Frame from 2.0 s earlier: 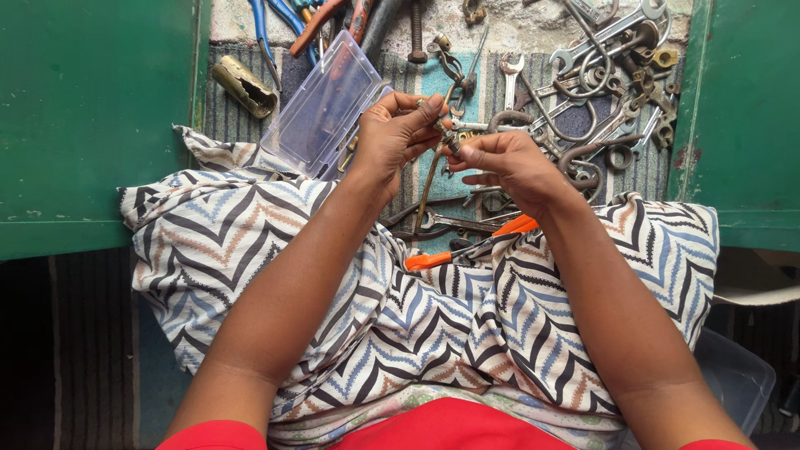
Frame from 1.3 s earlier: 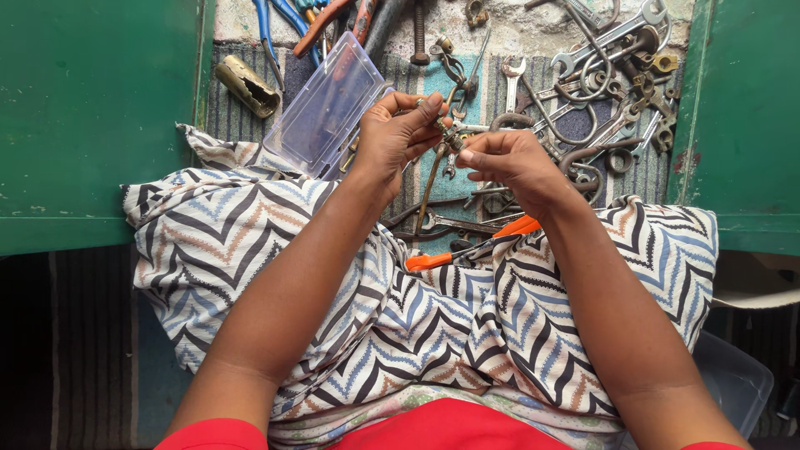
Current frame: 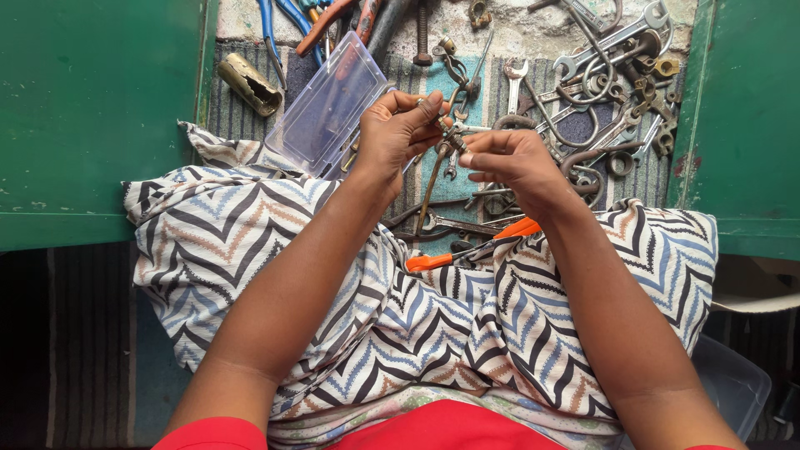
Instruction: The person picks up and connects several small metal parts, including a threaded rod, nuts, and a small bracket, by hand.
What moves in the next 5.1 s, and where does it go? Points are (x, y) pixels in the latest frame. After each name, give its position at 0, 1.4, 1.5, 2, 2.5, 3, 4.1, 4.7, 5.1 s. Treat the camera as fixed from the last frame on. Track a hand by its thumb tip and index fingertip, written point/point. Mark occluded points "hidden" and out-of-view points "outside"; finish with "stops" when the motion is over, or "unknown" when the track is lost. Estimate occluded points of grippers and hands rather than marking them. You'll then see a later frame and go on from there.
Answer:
threaded metal rod assembly with nuts: (451, 135) (451, 132) (451, 132) (451, 132) (452, 134) (452, 136) (453, 124) (460, 118) (448, 134)
left hand: (436, 97)/(426, 106) (437, 98)/(426, 107) (437, 97)/(426, 106) (439, 99)/(426, 108) (436, 96)/(425, 104) (434, 98)/(423, 107) (423, 81)/(449, 97) (438, 85)/(463, 70) (442, 94)/(450, 81)
right hand: (471, 154)/(464, 156) (471, 153)/(470, 150) (476, 152)/(469, 142) (469, 155)/(467, 151) (476, 144)/(463, 150) (470, 147)/(457, 159) (472, 152)/(469, 154) (481, 151)/(469, 164) (463, 164)/(460, 174)

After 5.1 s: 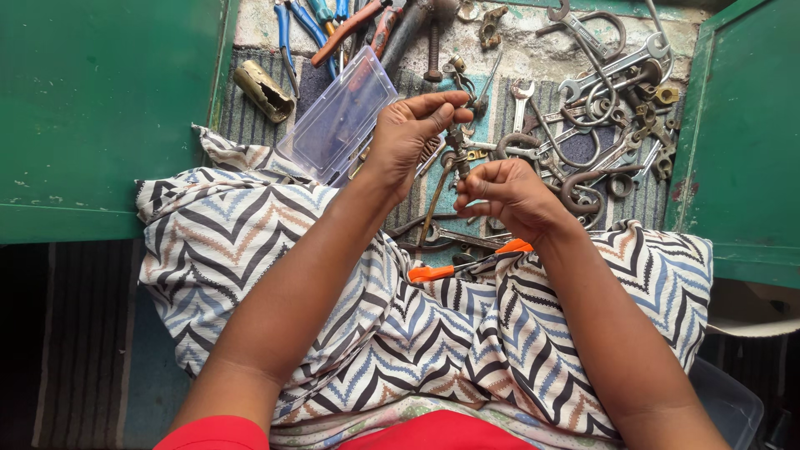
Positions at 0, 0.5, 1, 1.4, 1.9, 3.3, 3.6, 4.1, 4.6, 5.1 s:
threaded metal rod assembly with nuts: (458, 148) (442, 147) (447, 142) (440, 142) (465, 156) (445, 149) (464, 142) (483, 144) (477, 151) (473, 148)
left hand: (454, 109)/(462, 96) (432, 109)/(441, 98) (435, 96)/(448, 81) (435, 98)/(445, 84) (467, 135)/(492, 100) (437, 107)/(444, 95) (436, 129)/(442, 125) (463, 133)/(446, 136) (455, 136)/(440, 166) (477, 167)/(474, 147)
right hand: (471, 177)/(467, 186) (450, 177)/(461, 177) (463, 175)/(445, 184) (445, 182)/(444, 186) (466, 197)/(455, 202) (455, 184)/(457, 181) (497, 152)/(487, 164) (514, 140)/(515, 163) (513, 139)/(504, 160) (490, 145)/(486, 153)

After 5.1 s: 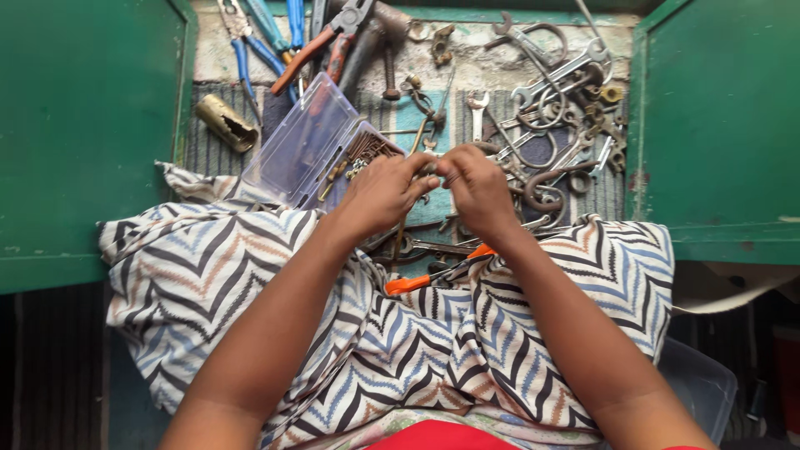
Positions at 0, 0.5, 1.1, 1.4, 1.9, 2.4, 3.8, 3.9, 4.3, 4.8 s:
threaded metal rod assembly with nuts: (431, 165) (416, 145) (412, 136) (414, 141) (411, 142) (433, 170) (438, 177) (439, 177) (414, 143) (383, 127)
small steel open-ended wrench: (422, 180) (422, 180) (422, 180) (420, 182) (462, 157) (451, 170) (469, 162) (469, 163) (470, 175) (433, 198)
left hand: (436, 183)/(432, 164) (423, 152)/(429, 138) (411, 133)/(423, 138) (415, 144)/(427, 148) (414, 142)/(427, 143) (435, 169)/(436, 171) (439, 177)/(441, 179) (438, 177)/(440, 179) (416, 139)/(420, 147) (384, 114)/(395, 122)
right hand: (446, 161)/(444, 169) (482, 135)/(475, 139) (440, 197)/(445, 188) (431, 207)/(416, 197) (452, 160)/(454, 154) (451, 172)/(447, 165) (486, 143)/(473, 147) (486, 143)/(473, 147) (478, 158)/(480, 152) (546, 144)/(561, 132)

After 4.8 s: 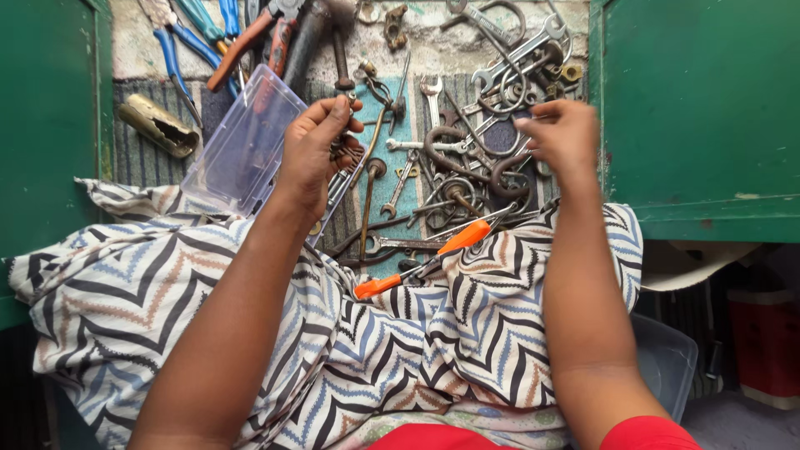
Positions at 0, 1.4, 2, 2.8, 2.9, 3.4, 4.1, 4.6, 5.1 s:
threaded metal rod assembly with nuts: (344, 115) (244, 59) (332, 96) (351, 122) (356, 121) (362, 122) (357, 129) stops
thick rusty metal hook: (505, 167) (505, 167) (505, 167) (505, 167) (505, 167) (505, 167) (521, 177) (501, 180) (485, 165)
left hand: (343, 101)/(357, 109) (226, 48)/(252, 49) (331, 92)/(341, 93) (358, 114)/(361, 120) (361, 116)/(363, 122) (366, 118)/(368, 123) (361, 126)/(365, 130) stops
right hand: (516, 125)/(530, 112) (499, 136)/(503, 127) (522, 124)/(528, 117) (602, 143)/(591, 138) (596, 138)/(586, 136) (580, 141)/(575, 147) (546, 160)/(537, 160) (495, 165)/(497, 158) (472, 153)/(479, 149)

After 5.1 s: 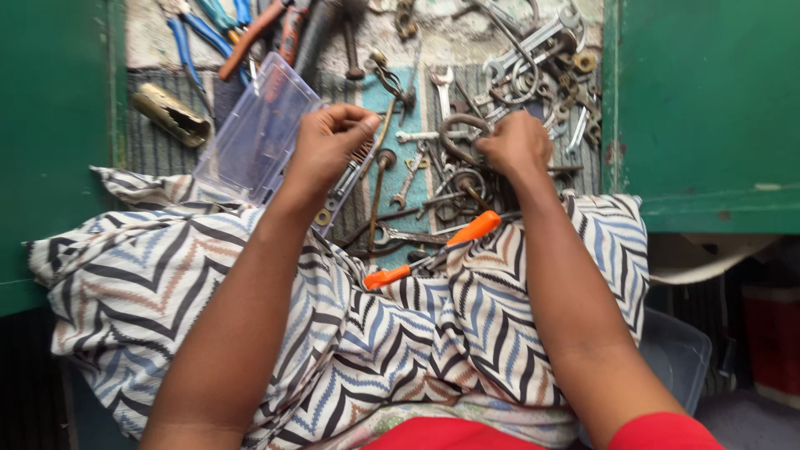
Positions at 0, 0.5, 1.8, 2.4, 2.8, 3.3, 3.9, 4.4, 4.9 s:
threaded metal rod assembly with nuts: (370, 122) (399, 121) (422, 148) (424, 165) (417, 176) (393, 162) (399, 135) (398, 139) (392, 138)
thick rusty metal hook: (498, 156) (455, 159) (460, 178) (465, 182) (463, 161) (467, 122) (462, 131) (456, 135) (454, 134)
left hand: (377, 118)/(379, 122) (393, 119)/(401, 119) (416, 146)/(421, 159) (424, 164)/(427, 175) (410, 184)/(405, 191) (390, 158)/(392, 172) (396, 132)/(398, 143) (401, 136)/(395, 142) (397, 137)/(395, 149)
right hand: (482, 146)/(488, 143) (434, 142)/(420, 143) (445, 148)/(445, 157) (436, 174)/(434, 157) (421, 180)/(422, 164) (401, 154)/(419, 171) (416, 139)/(418, 142) (408, 139)/(413, 143) (404, 152)/(411, 129)

